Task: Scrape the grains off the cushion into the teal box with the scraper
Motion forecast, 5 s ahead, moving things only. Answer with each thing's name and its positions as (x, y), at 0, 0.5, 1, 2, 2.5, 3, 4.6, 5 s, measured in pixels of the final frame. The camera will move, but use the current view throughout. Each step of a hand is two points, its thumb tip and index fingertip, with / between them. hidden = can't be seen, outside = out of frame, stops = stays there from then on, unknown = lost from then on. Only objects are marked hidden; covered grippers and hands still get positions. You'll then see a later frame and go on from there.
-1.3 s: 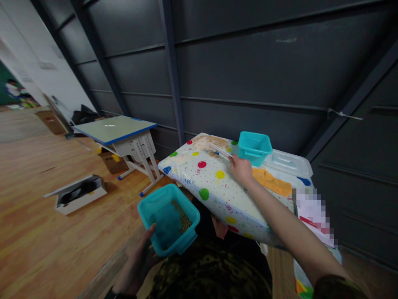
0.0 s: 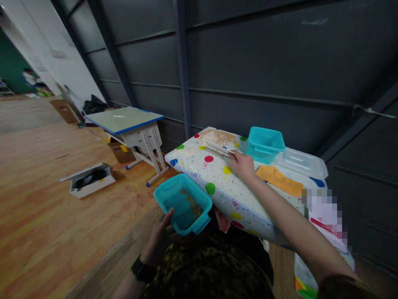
white slotted plastic scraper: (219, 149) (221, 147) (218, 149) (217, 153) (213, 153) (210, 157) (215, 157) (216, 153)
right hand: (231, 155)/(229, 153) (233, 152)/(230, 151) (231, 156)/(228, 154) (229, 159)/(228, 161) (227, 159)/(224, 159) (224, 161)/(220, 160) (223, 161)/(229, 168) (224, 160)/(225, 166)

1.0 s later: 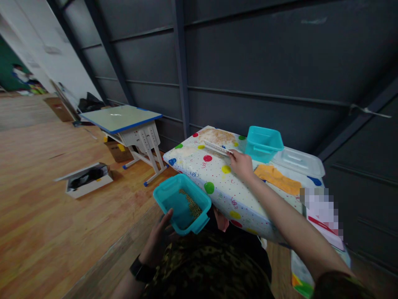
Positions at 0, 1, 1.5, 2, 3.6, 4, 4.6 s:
white slotted plastic scraper: (217, 149) (216, 152) (212, 153) (209, 156) (214, 157) (215, 153) (208, 157)
right hand: (230, 155)/(227, 153) (228, 159)/(227, 160) (226, 159)/(222, 158) (223, 161)/(219, 160) (222, 160)/(228, 168) (223, 160)/(224, 165) (218, 163)/(223, 171)

